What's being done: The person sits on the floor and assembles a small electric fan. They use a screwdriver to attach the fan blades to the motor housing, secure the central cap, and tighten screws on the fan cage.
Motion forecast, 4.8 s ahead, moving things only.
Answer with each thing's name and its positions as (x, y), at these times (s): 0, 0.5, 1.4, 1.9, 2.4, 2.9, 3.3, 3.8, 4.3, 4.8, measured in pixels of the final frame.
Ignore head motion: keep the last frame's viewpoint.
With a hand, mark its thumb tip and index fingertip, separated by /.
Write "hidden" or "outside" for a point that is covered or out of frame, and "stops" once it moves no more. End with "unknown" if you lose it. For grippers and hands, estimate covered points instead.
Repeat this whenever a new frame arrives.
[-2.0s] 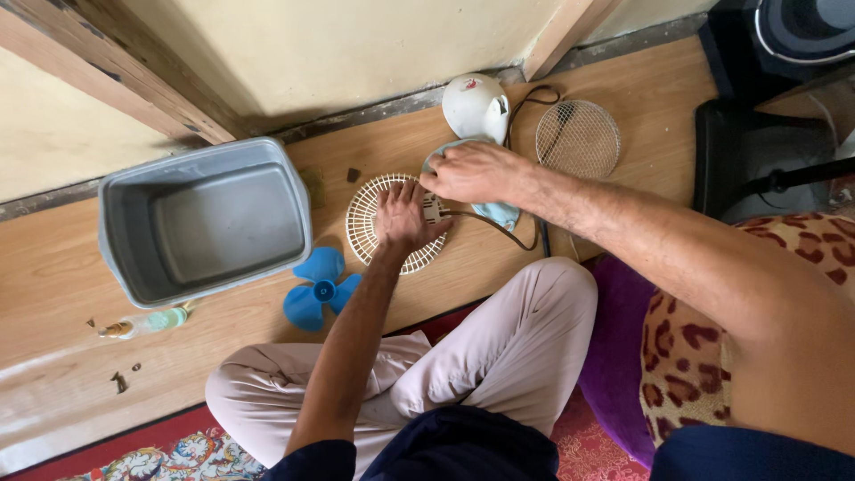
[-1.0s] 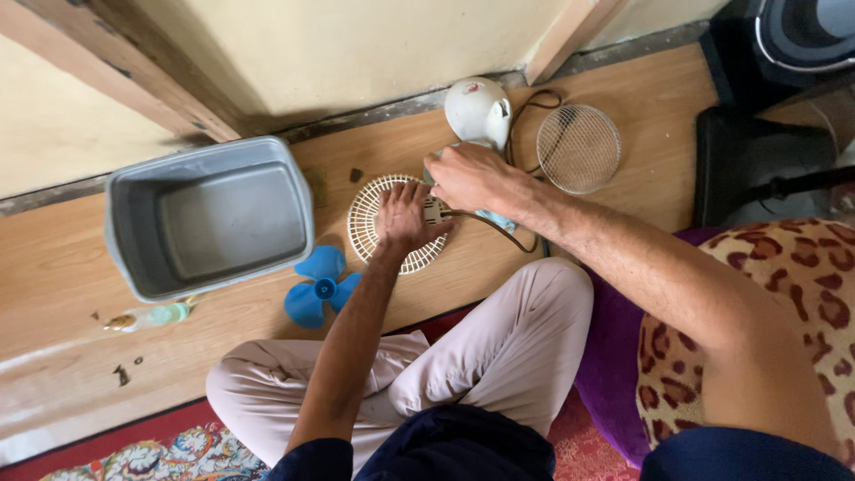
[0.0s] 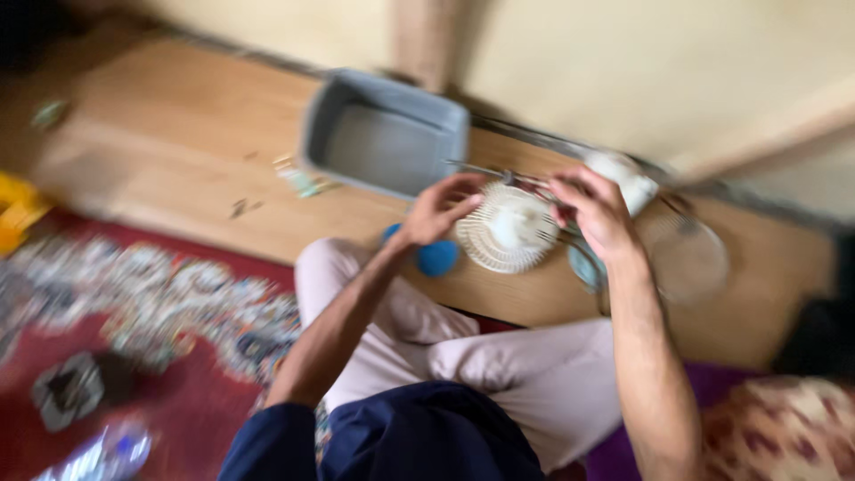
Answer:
screwdriver with striped handle: (514, 178) (345, 197) (258, 203) (239, 207) (244, 215) (244, 217) (243, 210) (213, 186) (209, 185) (205, 185)
small dark screw: (233, 201) (233, 201) hidden hidden hidden hidden (208, 206) (206, 207) (194, 212) (191, 218)
left hand: (478, 200)/(480, 180) (343, 202)/(346, 197) (228, 211)/(231, 204) (216, 226)/(216, 220) (225, 225)/(225, 221) (226, 220)/(222, 217) (201, 211)/(211, 205) (199, 218)/(201, 208) (195, 221)/(199, 213) (182, 221)/(197, 215)
right hand: (556, 184)/(549, 179) (368, 217)/(363, 208) (263, 222)/(264, 217) (245, 226)/(247, 221) (248, 233)/(250, 228) (249, 236)/(252, 231) (233, 228)/(242, 228) (195, 206)/(204, 211) (192, 211)/(198, 216) (184, 218)/(189, 220)

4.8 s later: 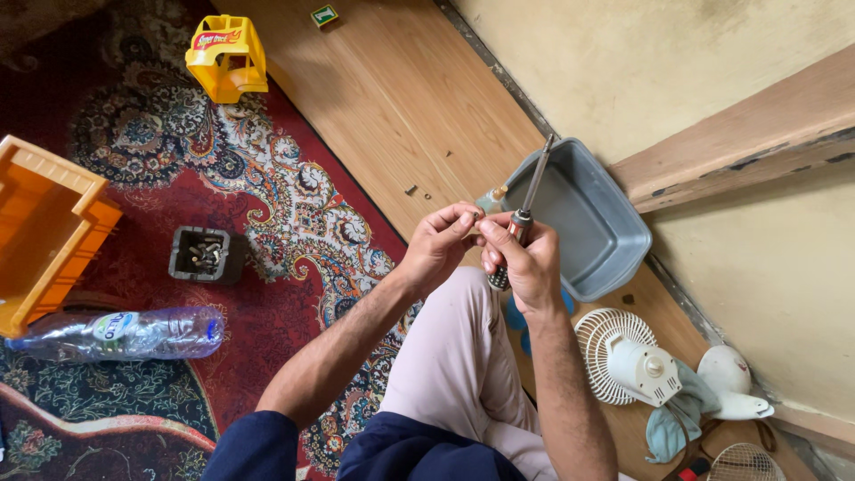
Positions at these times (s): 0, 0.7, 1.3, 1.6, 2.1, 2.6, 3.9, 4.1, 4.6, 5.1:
screwdriver with striped handle: (524, 212) (542, 225) (622, 280) (688, 326) (691, 360) (673, 370) (696, 380) (690, 379) (684, 379) (634, 357)
white fan motor with rear cage: (632, 362) (632, 362) (632, 362) (632, 362) (643, 349) (635, 349) (648, 360) (647, 358) (643, 354) (638, 345)
small dark screw: (478, 222) (502, 230) (587, 292) hidden hidden hidden hidden hidden hidden hidden
left hand: (465, 216)/(477, 218) (491, 233)/(497, 226) (575, 289)/(577, 282) (598, 317)/(597, 311) (620, 380)/(644, 328) (613, 372)/(652, 331) (613, 378)/(661, 348) (615, 378)/(661, 348) (617, 375)/(656, 341) (616, 368)/(648, 328)
right hand: (486, 226)/(481, 225) (509, 232)/(504, 236) (595, 295)/(590, 298) (657, 338)/(652, 339) (671, 373)/(668, 375) (658, 383)/(656, 384) (680, 390)/(674, 389) (675, 389)/(669, 389) (669, 387)/(666, 388) (629, 371)/(631, 376)

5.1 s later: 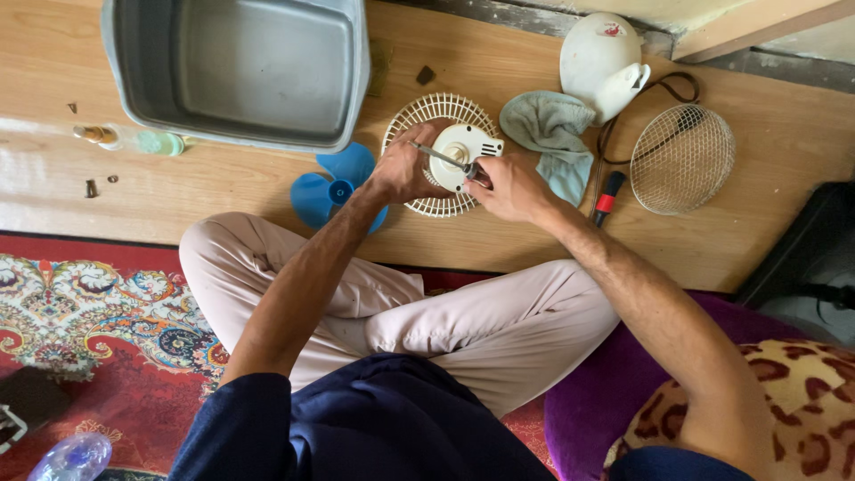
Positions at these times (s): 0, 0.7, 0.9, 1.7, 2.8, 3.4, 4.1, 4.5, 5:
screwdriver with striped handle: (464, 166) (451, 157) (452, 156) (506, 190) (462, 191) (451, 185) (468, 181) (458, 189) (456, 189)
white fan motor with rear cage: (450, 155) (440, 157) (437, 157) (431, 166) (419, 167) (416, 167) (423, 161) (426, 164) (434, 161)
left hand: (452, 195)/(450, 123) (452, 193)/(453, 122) (449, 192)/(445, 121) (449, 189)/(450, 148) (447, 188)/(447, 146) (450, 187)/(448, 144) (442, 189)/(453, 157) (447, 184)/(455, 163) (456, 181)/(474, 133)
right hand: (467, 187)/(476, 186) (455, 181)/(466, 171) (456, 182)/(471, 172) (519, 204)/(519, 181) (477, 194)/(482, 185) (466, 184)/(461, 171) (494, 180)/(467, 167) (456, 184)/(485, 170) (484, 189)/(470, 180)

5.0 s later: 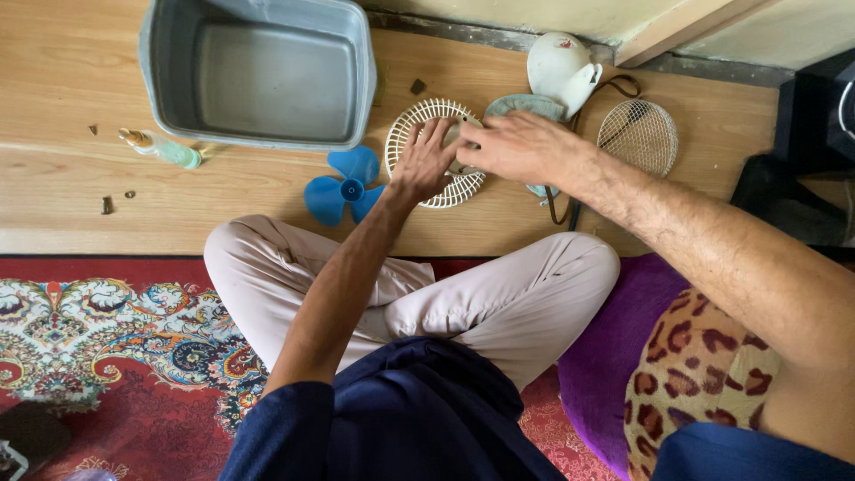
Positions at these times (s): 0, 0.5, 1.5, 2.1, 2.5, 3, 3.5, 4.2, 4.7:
left hand: (454, 179)/(467, 135) (444, 176)/(475, 122) (435, 171)/(469, 121) stops
right hand: (492, 162)/(478, 157) (490, 165)/(481, 159) (489, 168)/(475, 159) (479, 166)/(487, 139) (496, 168)/(489, 159) (477, 173)/(480, 145) (492, 170)/(492, 165) (496, 170)/(488, 165) (482, 174)/(478, 143)

